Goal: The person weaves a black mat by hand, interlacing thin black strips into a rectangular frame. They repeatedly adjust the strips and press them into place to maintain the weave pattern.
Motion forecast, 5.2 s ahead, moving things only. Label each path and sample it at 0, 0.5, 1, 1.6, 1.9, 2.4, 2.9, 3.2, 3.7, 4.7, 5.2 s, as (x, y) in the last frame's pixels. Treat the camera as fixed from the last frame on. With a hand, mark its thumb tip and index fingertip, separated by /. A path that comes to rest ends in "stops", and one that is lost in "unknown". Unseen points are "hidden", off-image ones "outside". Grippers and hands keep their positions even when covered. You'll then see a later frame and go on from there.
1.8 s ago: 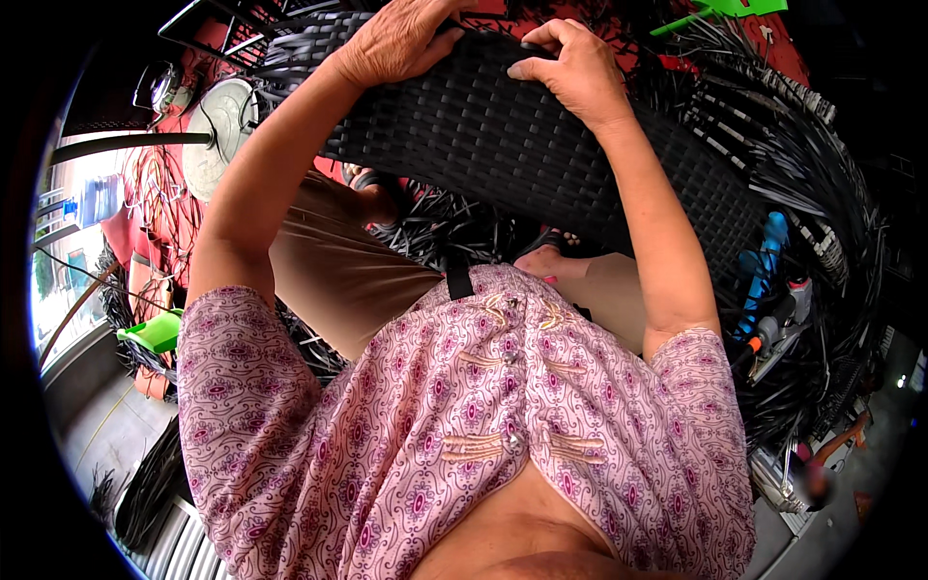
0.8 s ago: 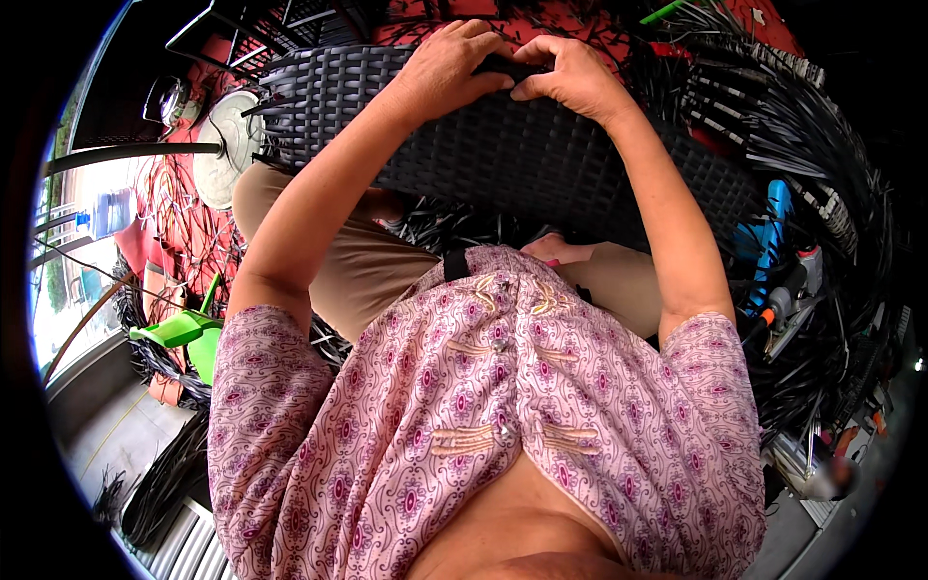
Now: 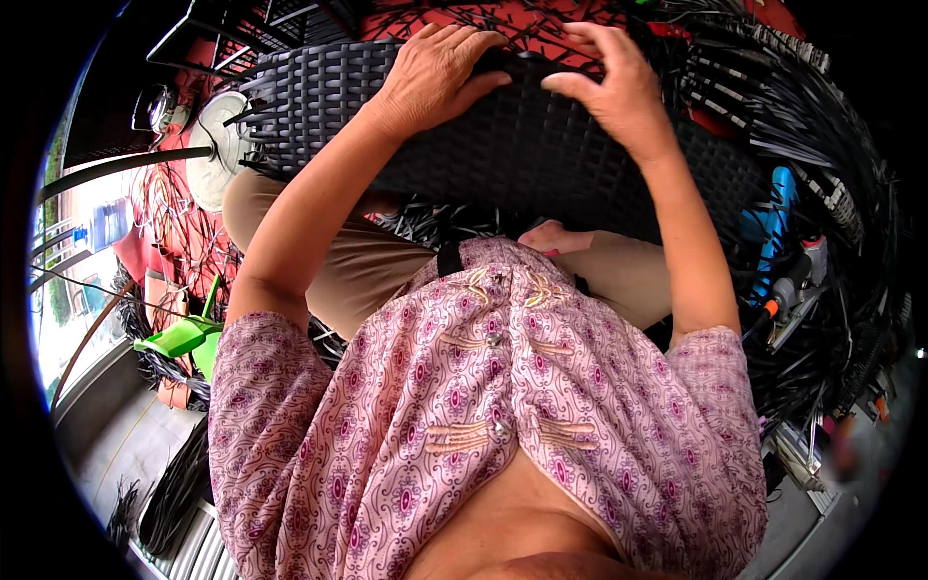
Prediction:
black woven mat on frame: (493, 138) (464, 123) (435, 140) (437, 156) (438, 155) (448, 156) (454, 165) (464, 164) (471, 171) (484, 174) (500, 182)
left hand: (502, 76)/(502, 41) (429, 45)/(430, 13) (437, 82)/(447, 49) (441, 93)/(447, 63) (449, 95)/(457, 57) (477, 110)/(504, 61) (472, 113)/(496, 72) (511, 114)/(548, 56) (527, 119)/(556, 87) (570, 143)/(603, 108) (569, 156)/(608, 112)
right hand: (555, 79)/(577, 38) (533, 100)/(573, 77) (461, 92)/(480, 66) (459, 98)/(476, 71) (476, 105)/(494, 70) (496, 107)/(512, 84) (493, 113)/(514, 87) (540, 135)/(555, 103) (541, 135)/(563, 108) (592, 123)/(603, 146) (616, 134)/(605, 139)

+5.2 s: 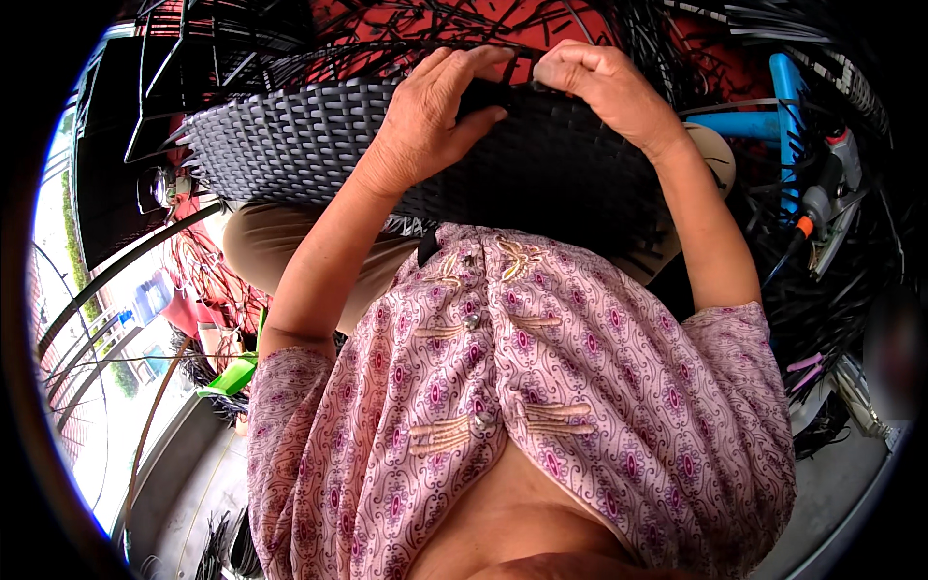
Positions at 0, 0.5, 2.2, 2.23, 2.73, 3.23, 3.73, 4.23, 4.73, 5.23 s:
black woven mat on frame: (432, 167) (450, 153) (472, 147) (471, 148) (458, 155) (453, 161) (443, 156) (424, 160) (445, 160) (459, 154)
thin black weaving strip: (531, 70) (559, 69) (628, 78) (628, 78) (711, 115) (637, 93) (546, 80) (553, 92) (597, 87) (611, 104)
left hand: (498, 112)/(512, 51) (532, 107)/(551, 47) (548, 108)/(562, 61) (548, 108)/(563, 61) (544, 107)/(557, 55) (531, 110)/(546, 49) (527, 101)/(556, 47) (536, 110)/(566, 70) (548, 117)/(579, 60) (587, 119)/(613, 81)
right hand: (541, 71)/(539, 79) (577, 76)/(567, 71) (634, 79)/(629, 74) (635, 79)/(631, 75) (748, 146)/(743, 126) (700, 148)/(719, 112) (553, 123)/(562, 81) (554, 120)/(561, 83) (599, 124)/(613, 79) (615, 137)/(631, 111)

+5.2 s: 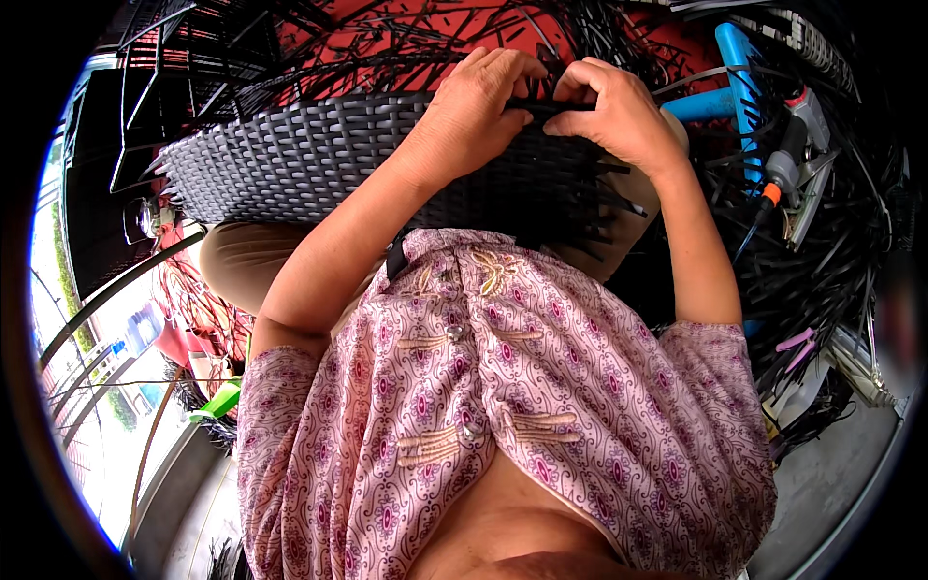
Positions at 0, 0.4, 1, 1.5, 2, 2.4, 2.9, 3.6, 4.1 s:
thin black weaving strip: (544, 96) (544, 99) (596, 101) (619, 112) (638, 130) stops
left hand: (520, 114)/(540, 72) (521, 118)/(542, 77) (547, 123)/(581, 77) (555, 125)/(580, 90) (548, 149)/(583, 138) (487, 116)/(509, 70) (506, 124)/(537, 83) (453, 117)/(479, 64) (459, 121)/(484, 89)
right hand: (552, 129)/(568, 100) (551, 129)/(565, 102) (600, 102)/(608, 117) (600, 130)/(599, 133) (603, 165)/(611, 162) (604, 155)/(612, 156) (602, 152)/(608, 154) (606, 156)/(612, 154) (607, 159)/(613, 154)

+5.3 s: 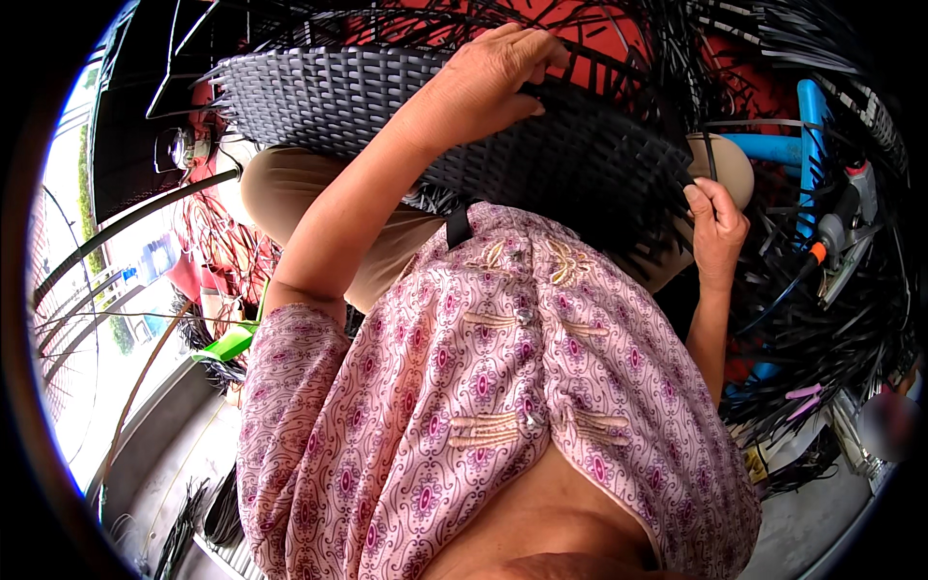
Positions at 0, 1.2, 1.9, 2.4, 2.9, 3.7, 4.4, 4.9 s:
black woven mat on frame: (467, 128) (463, 135) (463, 126) (468, 120) (471, 125) (462, 119) (440, 104) (466, 107)
left hand: (536, 106)/(568, 61) (543, 114)/(558, 86) (560, 115)/(583, 90) (677, 100)/(664, 41) (621, 92)/(583, 37) outside (310, 3)/(273, 7) outside
right hand: (688, 185)/(693, 182) (693, 187)/(697, 184) (695, 189)/(698, 187) (694, 190)/(700, 190) (692, 187)/(697, 185) (692, 183)/(695, 179) (700, 189)/(702, 190) (708, 186)/(710, 183)

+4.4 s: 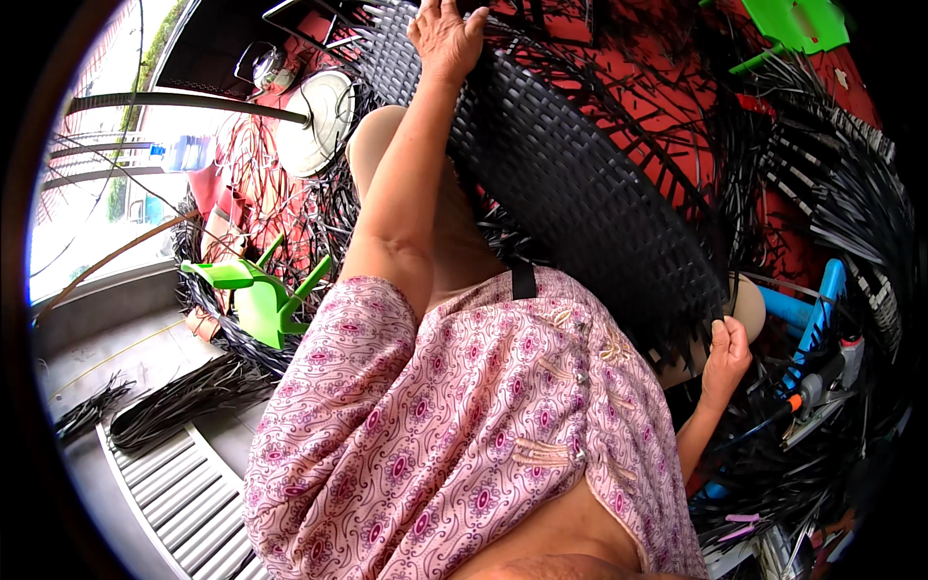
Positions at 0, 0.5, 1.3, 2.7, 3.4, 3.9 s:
black woven mat on frame: (551, 167) (559, 175) (542, 156) (556, 170) (552, 168) (572, 188)
left hand: (480, 12)/outside (585, 43)/(557, 12) (510, 28)/(514, 16) (657, 180)/(631, 127) (452, 4)/outside (585, 113)/(588, 104)

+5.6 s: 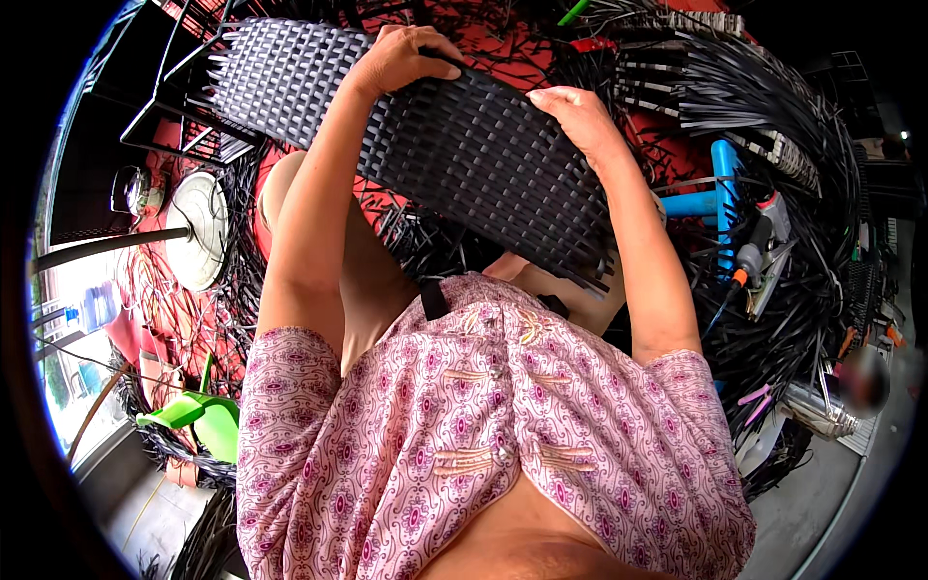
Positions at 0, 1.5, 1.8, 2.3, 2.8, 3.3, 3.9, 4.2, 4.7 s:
black woven mat on frame: (428, 138) (431, 146) (427, 148) (421, 165) (416, 174) stops
left hand: (449, 71)/(453, 57) (488, 90)/(493, 83) (485, 102)/(488, 92) (482, 123)/(487, 107) (468, 135)/(481, 119) (462, 139)/(483, 118) (479, 168)/(502, 122) (473, 147)/(486, 119) (498, 136)/(492, 130)
right hand: (529, 96)/(528, 101) (534, 122)/(541, 118) (520, 126)/(532, 120) (514, 139)/(523, 132) (508, 144)/(517, 131) (500, 149)/(508, 131) (499, 153)/(510, 135) (501, 144)/(506, 127) (508, 141)/(503, 135)

